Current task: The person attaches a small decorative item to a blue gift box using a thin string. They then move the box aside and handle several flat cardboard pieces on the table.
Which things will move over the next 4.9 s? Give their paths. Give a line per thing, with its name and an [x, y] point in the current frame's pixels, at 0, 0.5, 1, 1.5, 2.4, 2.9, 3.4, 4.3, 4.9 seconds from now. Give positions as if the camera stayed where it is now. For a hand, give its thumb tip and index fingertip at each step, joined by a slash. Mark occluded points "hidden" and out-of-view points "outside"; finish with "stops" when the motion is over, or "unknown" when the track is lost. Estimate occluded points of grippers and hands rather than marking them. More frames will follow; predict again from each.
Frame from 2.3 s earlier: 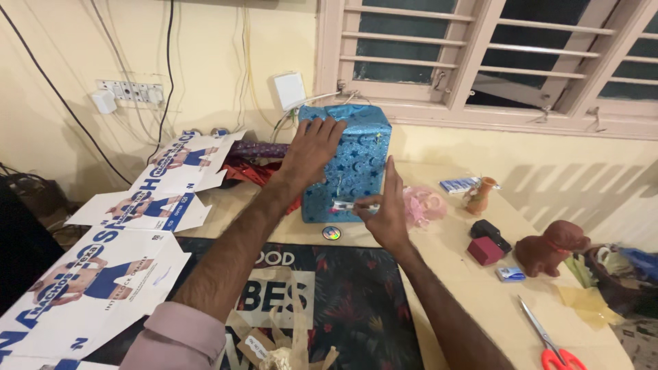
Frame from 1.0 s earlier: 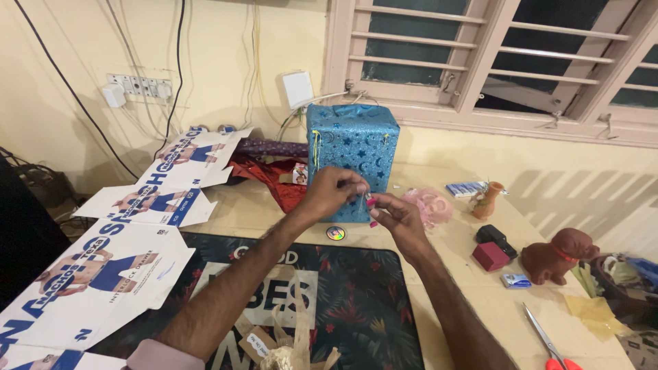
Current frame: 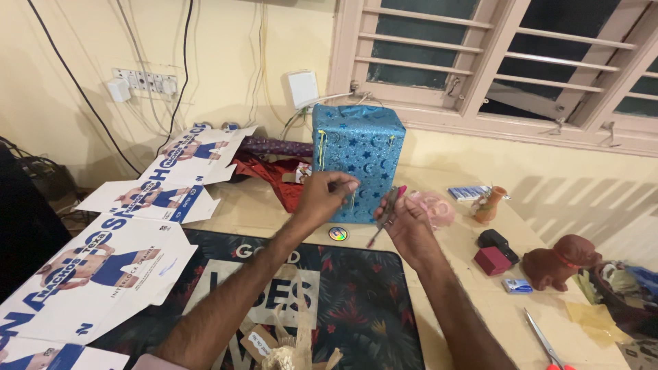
pink-tipped metal stapler: [386, 218] [397, 215] [394, 213] [376, 203] [374, 198] [376, 196] [381, 197] [381, 195] [363, 194]
short thin yellow string: [353, 197] [357, 199] [381, 210] [357, 186] hidden hidden [349, 187] [351, 201] hidden
left hand: [355, 186]/[356, 184] [358, 191]/[361, 188] [380, 198]/[383, 187] [353, 176]/[358, 177] [354, 171]/[361, 173] [356, 177]/[353, 183] [338, 209]/[342, 205] [344, 193]/[342, 192] [353, 178]/[346, 177]
right hand: [401, 199]/[390, 198] [414, 206]/[398, 195] [407, 202]/[390, 196] [372, 211]/[374, 204] [369, 201]/[373, 192] [372, 202]/[376, 193] [376, 200]/[379, 194] [376, 198]/[377, 190] [358, 197]/[363, 187]

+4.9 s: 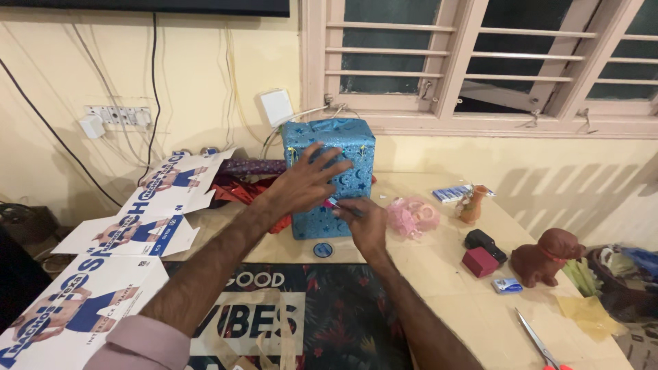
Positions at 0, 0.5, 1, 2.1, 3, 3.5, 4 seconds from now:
pink-tipped metal stapler: [340, 208] [343, 204] [338, 201] [337, 203] [336, 216] [380, 231] [384, 247]
left hand: [327, 193]/[320, 192] [325, 184]/[323, 182] [324, 193]/[330, 134] [328, 190]/[332, 138] [310, 197]/[329, 136] [332, 211]/[318, 216] [320, 206]/[311, 206]
right hand: [336, 211]/[339, 201] [338, 209]/[343, 200] [333, 206]/[336, 196] [329, 205]/[363, 179] [335, 222]/[381, 175] [380, 237]/[385, 205] [382, 251]/[384, 225]

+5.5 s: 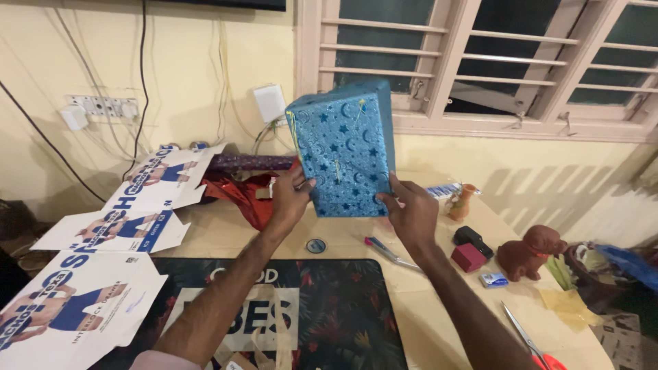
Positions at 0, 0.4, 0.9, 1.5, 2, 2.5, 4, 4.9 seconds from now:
blue star-patterned gift box: [344, 152] [376, 146] [387, 151] [400, 141] [394, 144] [391, 146] [359, 131] [371, 139]
left hand: [316, 180]/[316, 167] [345, 187]/[350, 159] [371, 192]/[365, 161] [377, 171]/[366, 141] [380, 200]/[363, 163] [362, 214]/[359, 194] [350, 188]/[346, 178] [353, 196]/[354, 183]
right hand: [379, 197]/[390, 174] [410, 182]/[421, 163] [430, 172]/[429, 155] [428, 169]/[427, 156] [414, 182]/[426, 162] [412, 197]/[422, 173] [410, 180]/[423, 158] [408, 195]/[420, 171]

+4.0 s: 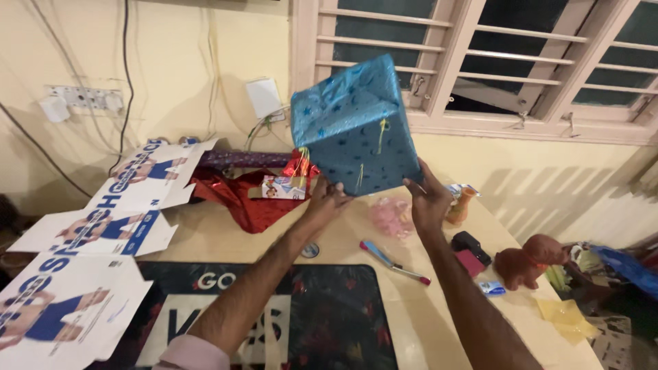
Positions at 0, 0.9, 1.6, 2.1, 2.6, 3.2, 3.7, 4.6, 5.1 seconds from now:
blue star-patterned gift box: [355, 128] [367, 139] [381, 153] [385, 146] [402, 136] [401, 148] [401, 139] [404, 164] [404, 164]
left hand: [344, 187]/[340, 177] [346, 196]/[348, 183] [352, 209]/[354, 188] [349, 195]/[347, 192] [365, 170]/[367, 161] [371, 166]/[371, 165] [377, 174]/[375, 163] [324, 235]/[324, 221] [291, 266]/[295, 260]
right hand: [406, 182]/[420, 159] [403, 197]/[416, 173] [407, 208]/[416, 189] [414, 207]/[423, 184] [421, 192]/[426, 180] [432, 187]/[428, 176] [418, 182]/[427, 173] [394, 262]/[402, 242] [392, 276]/[392, 262]

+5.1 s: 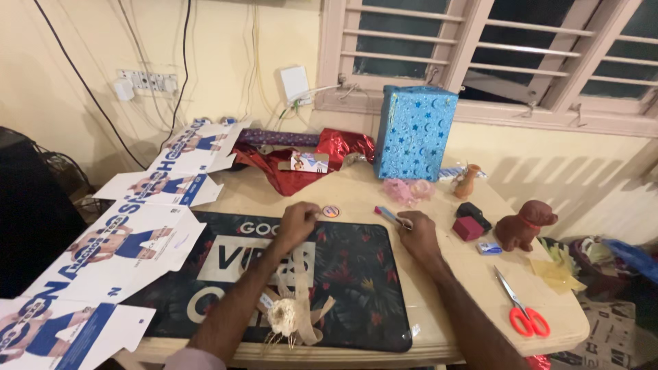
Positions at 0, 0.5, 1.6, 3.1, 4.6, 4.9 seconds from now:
pink-tipped metal stapler: [394, 219] [393, 221] [424, 232] stops
beige ribbon flower bow: [289, 313] [289, 313] [284, 313] [513, 111] [435, 164] [410, 167]
left hand: [316, 214]/[319, 209] [316, 216]/[319, 211] [277, 187]/[277, 183] [296, 214]/[297, 211] [322, 206]/[325, 199] [382, 207]/[374, 176]
right hand: [400, 225]/[400, 214] [402, 227]/[398, 216] [292, 329]/[270, 295] [523, 124]/[542, 107] [448, 141]/[446, 142] [429, 141]/[429, 138]

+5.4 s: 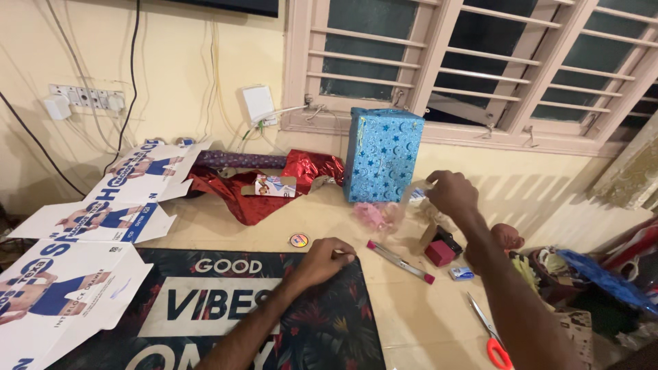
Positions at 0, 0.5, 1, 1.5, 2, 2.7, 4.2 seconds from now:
pink-tipped metal stapler: [400, 262] [400, 262] [400, 262] [400, 262] [400, 262] [392, 258] [388, 277]
beige ribbon flower bow: [432, 211] [410, 221] [420, 231] [420, 231] [420, 231] [420, 231] hidden
pink ribbon bundle: [376, 216] [376, 216] [380, 208] [459, 213] [470, 282] [441, 285] [441, 285]
left hand: [351, 258]/[353, 253] [349, 264]/[351, 259] [348, 266]/[350, 262] [352, 265]/[355, 260] [351, 270]/[354, 266] [336, 270]/[339, 267] [338, 274]/[340, 270]
right hand: [426, 194]/[429, 183] [410, 200]/[404, 185] [391, 203]/[383, 200] [468, 186]/[466, 190] [461, 249]/[460, 241] [407, 271]/[411, 265] [389, 221]/[402, 205]

